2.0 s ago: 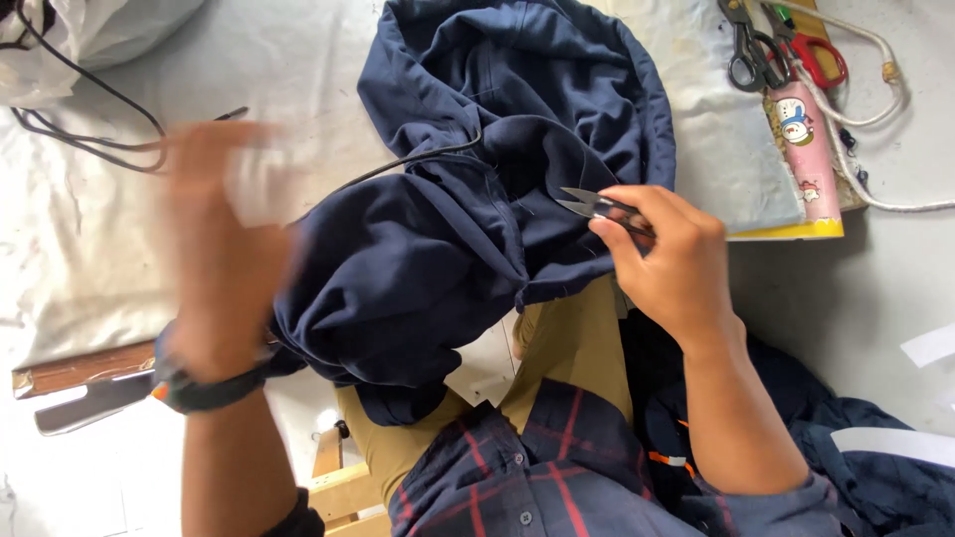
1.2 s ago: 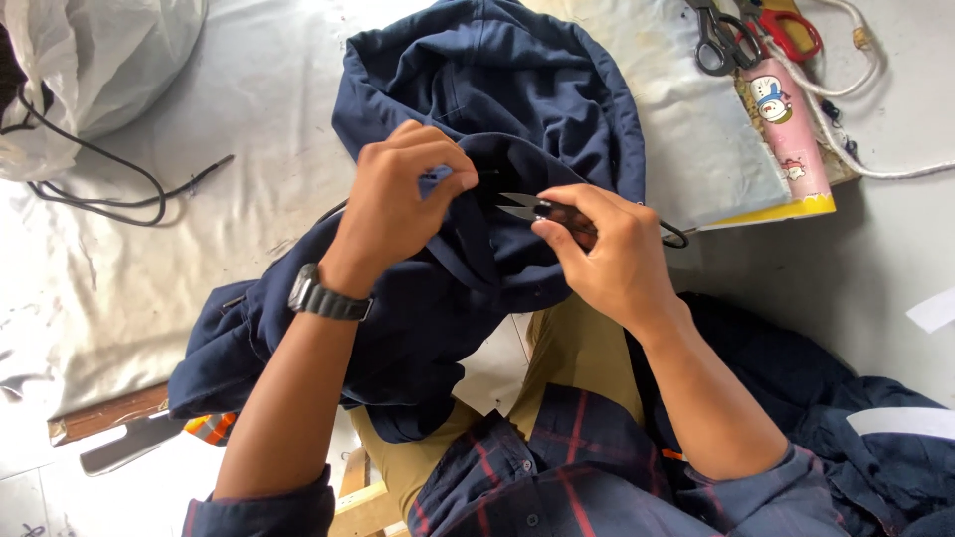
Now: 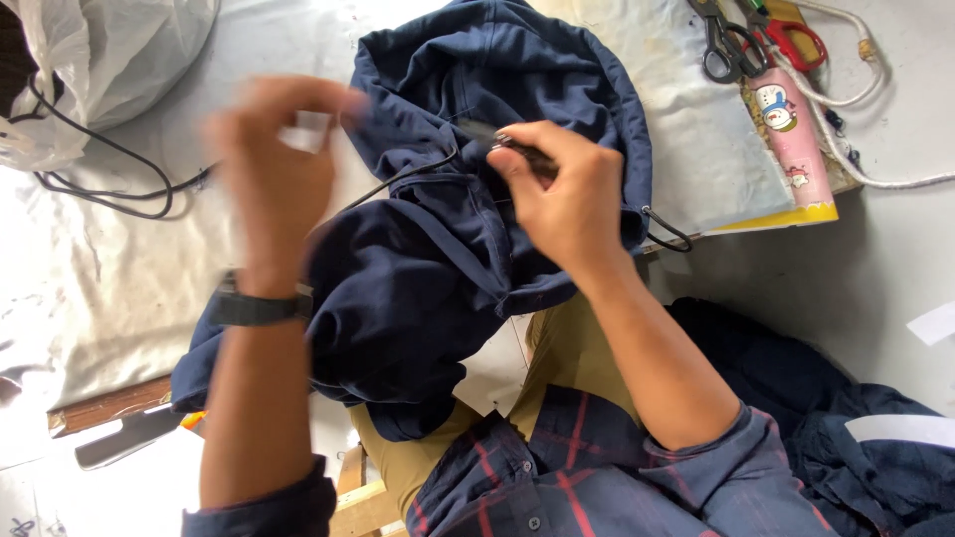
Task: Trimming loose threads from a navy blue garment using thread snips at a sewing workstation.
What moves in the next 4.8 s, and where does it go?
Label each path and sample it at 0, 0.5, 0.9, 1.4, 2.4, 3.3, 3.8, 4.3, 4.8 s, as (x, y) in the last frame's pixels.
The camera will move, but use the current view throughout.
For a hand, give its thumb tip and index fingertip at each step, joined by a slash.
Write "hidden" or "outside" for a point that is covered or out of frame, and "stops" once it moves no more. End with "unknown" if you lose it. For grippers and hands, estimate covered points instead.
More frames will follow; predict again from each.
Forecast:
navy blue hoodie: (455, 224) (465, 242) (474, 226) (468, 221) (454, 231) (480, 223) (480, 223) (511, 224) (500, 226)
black thread snips: (510, 148) (536, 166) (537, 176) (482, 178) (449, 180) (513, 138) (566, 186) (550, 205) (489, 191)
left hand: (331, 98)/(342, 99) (489, 203)/(469, 168) (476, 165)/(455, 174) (428, 147)/(422, 160) (431, 140)/(421, 157) (350, 118)/(346, 137) (455, 204)/(461, 175) (495, 173)/(476, 176) (460, 153)/(437, 169)
right hand: (489, 155)/(497, 137) (525, 173)/(534, 160) (525, 183)/(534, 168) (469, 186)/(480, 163) (437, 181)/(444, 171) (494, 149)/(509, 141) (554, 194)/(564, 181) (539, 207)/(545, 193) (481, 203)/(493, 183)

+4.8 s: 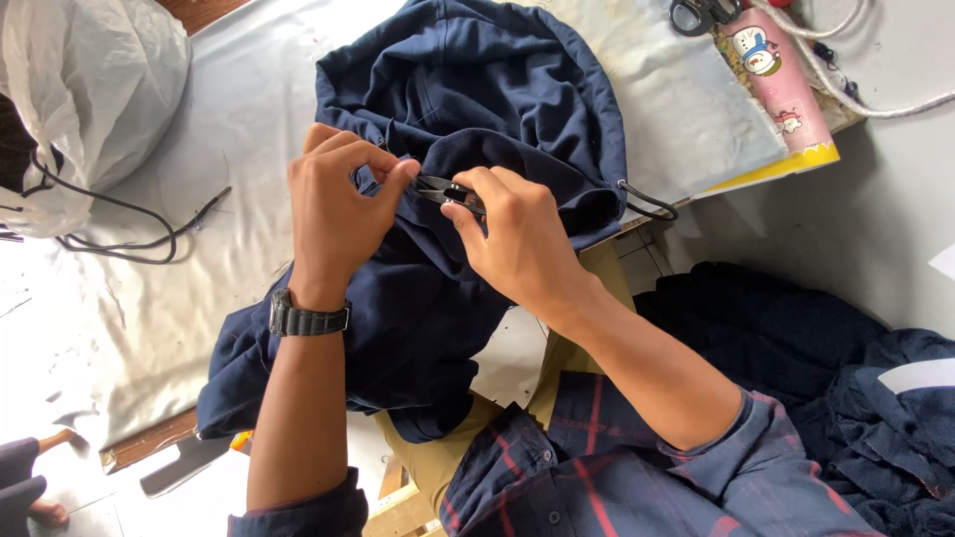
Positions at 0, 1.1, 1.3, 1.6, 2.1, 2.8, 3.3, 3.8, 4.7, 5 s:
navy blue hoodie: (433, 231) (454, 230) (456, 240) (454, 236) (446, 232) (455, 225) stops
black thread snips: (452, 191) (505, 195) (509, 198) (504, 200) (490, 194) (511, 200) (483, 195) (478, 187) (513, 186) (497, 187)
left hand: (417, 159)/(396, 178) (461, 180)/(447, 183) (475, 193)/(462, 187) (461, 183)/(454, 185) (444, 178)/(444, 178) (466, 183)/(454, 187) (455, 171)/(446, 179) (437, 158)/(432, 167) (437, 162)/(430, 178) (432, 156)/(426, 169)
right hand: (446, 204)/(456, 183) (498, 202)/(512, 190) (502, 206)/(515, 194) (496, 208)/(505, 192) (484, 202)/(497, 189) (501, 207)/(513, 193) (471, 204)/(483, 190) (470, 191)/(481, 184) (504, 196)/(515, 183) (493, 196)/(501, 182)

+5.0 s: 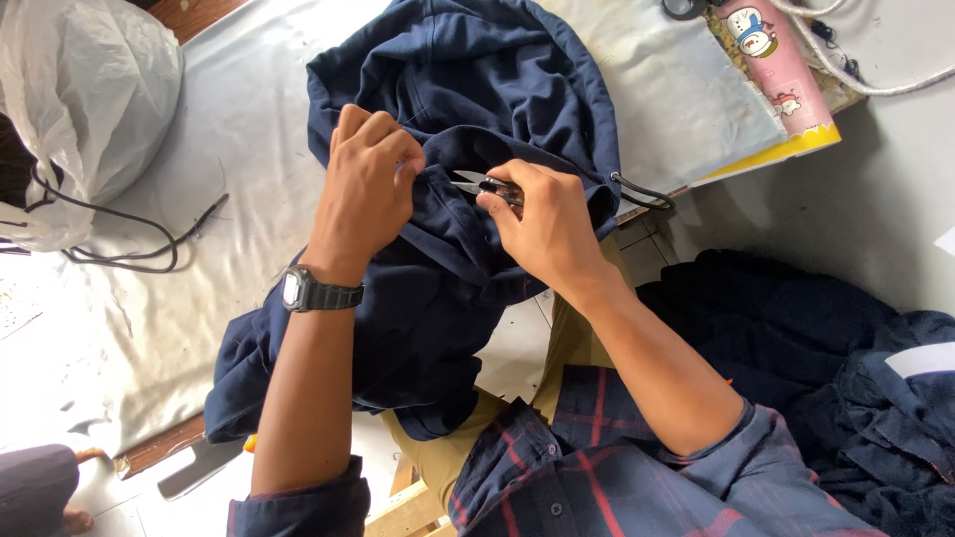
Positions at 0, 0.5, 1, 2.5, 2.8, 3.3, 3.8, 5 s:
navy blue hoodie: (440, 224) (439, 222) (434, 227) (432, 222) (426, 224) (417, 229) (390, 242) (387, 248)
black thread snips: (488, 185) (468, 185) (460, 184) (640, 228) (676, 209) (588, 226) (464, 250) (450, 256)
left hand: (422, 157)/(417, 171) (428, 168)/(419, 175) (428, 171)/(418, 177) (530, 393)/(586, 356) (562, 256)/(555, 228) (451, 272)/(461, 256) (390, 293)/(418, 280) (390, 296)/(420, 286)
right hand: (484, 194)/(492, 180) (462, 191)/(472, 177) (448, 188)/(456, 180) (623, 238)/(633, 214) (666, 207)/(660, 192) (542, 222)/(549, 217) (466, 255)/(453, 228) (431, 262)/(426, 238)

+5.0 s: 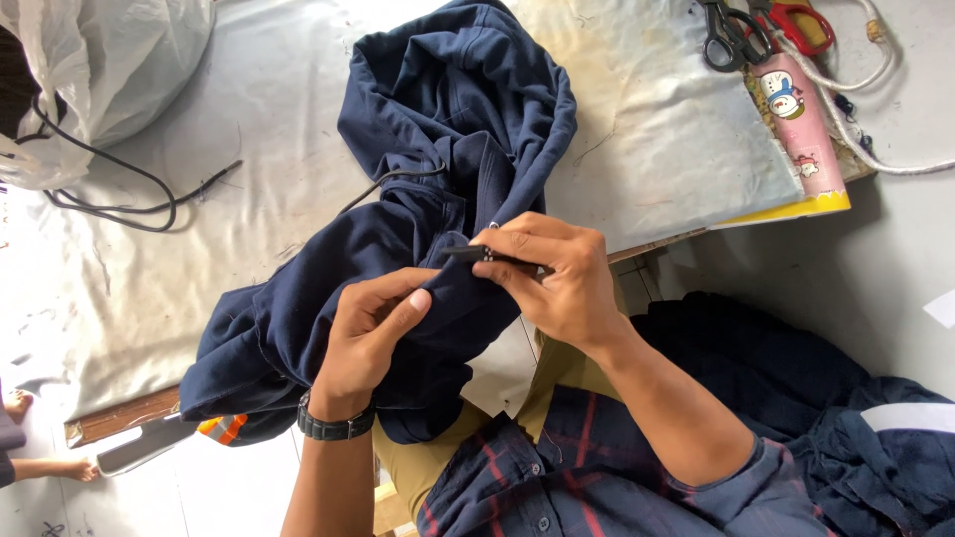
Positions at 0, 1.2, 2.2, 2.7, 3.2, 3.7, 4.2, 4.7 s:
black thread snips: (489, 257) (493, 287) (466, 288) (464, 299) (456, 300) (513, 290) (542, 265) (486, 272)
left hand: (418, 288)/(449, 283) (376, 236)/(387, 247) (402, 250)/(414, 264) (402, 253)/(417, 271) (419, 253)/(433, 272) (443, 254)/(456, 271) (412, 214)/(438, 250) (416, 227)/(434, 263)
right hand: (470, 260)/(468, 235) (480, 291)/(477, 265) (454, 291)/(450, 274) (461, 305)/(454, 277) (457, 307)/(447, 282) (494, 300)/(499, 271) (502, 270)/(513, 243) (485, 276)/(475, 252)

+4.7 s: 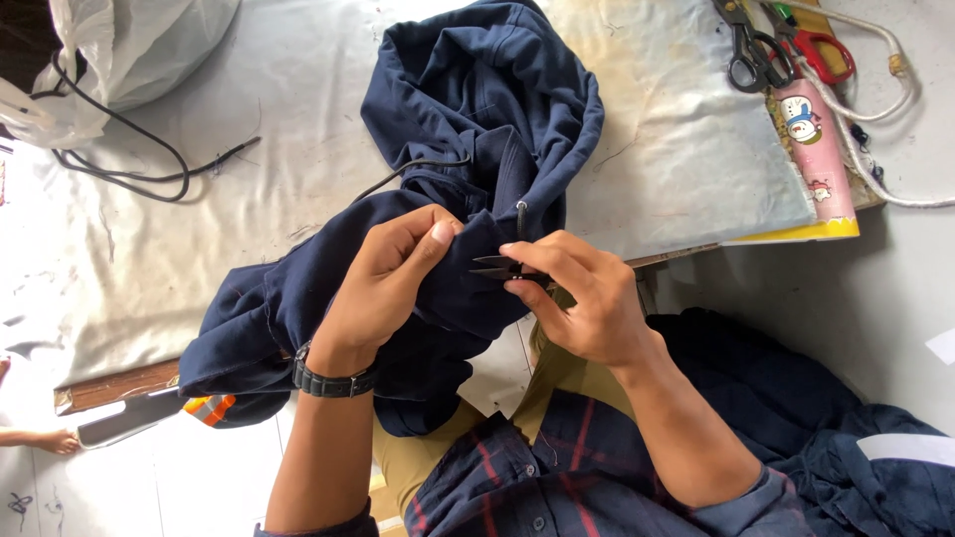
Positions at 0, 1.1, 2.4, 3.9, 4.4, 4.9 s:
navy blue hoodie: (443, 216) (438, 212) (449, 235) (457, 239) (449, 183) (455, 186)
black thread snips: (510, 268) (523, 270) (731, 132) (577, 170) hidden hidden
left hand: (442, 219)/(456, 256) (464, 234)/(473, 254) (477, 294)/(464, 266) (322, 124)/(338, 138) (313, 125)/(286, 160) (328, 138)/(296, 124)
right hand: (509, 272)/(501, 248) (500, 285)/(510, 243) (664, 121)/(664, 144) (544, 165)/(552, 164) unknown

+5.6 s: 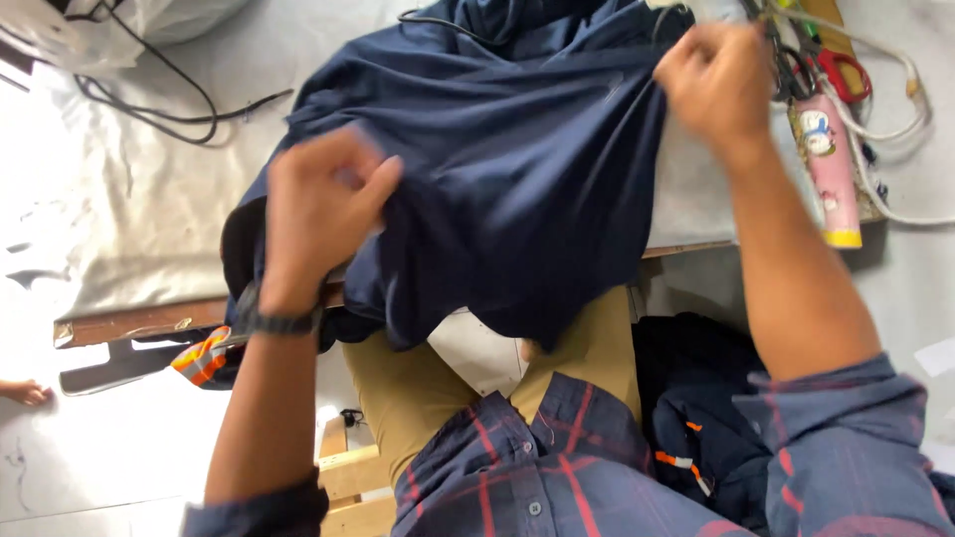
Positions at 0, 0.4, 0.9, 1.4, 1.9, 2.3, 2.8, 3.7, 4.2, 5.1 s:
navy blue hoodie: (477, 164) (503, 141) (498, 141) (534, 138) (533, 149) (537, 141) (547, 140) (529, 141) stops
black thread snips: (701, 57) (648, 51) (612, 206) (793, 90) (709, 43) (614, 114) (628, 139) (609, 176) (535, 134) (605, 208)
left hand: (409, 168)/(382, 193) (491, 132)/(515, 128) (459, 184)/(432, 156) (458, 95)/(461, 105) (463, 103)/(467, 97) (550, 181)/(553, 141) (555, 182)/(532, 187) (413, 393)/(409, 405) (475, 310)/(493, 289) (413, 197)/(423, 187)
right hand: (678, 49)/(680, 65) (617, 33)/(633, 67) (580, 204)/(587, 205) (748, 104)/(763, 126) (670, 62)/(684, 54) (597, 109)/(598, 113) (597, 141)/(603, 141) (588, 183)/(600, 183) (506, 150)/(513, 141) (557, 218)/(576, 235)

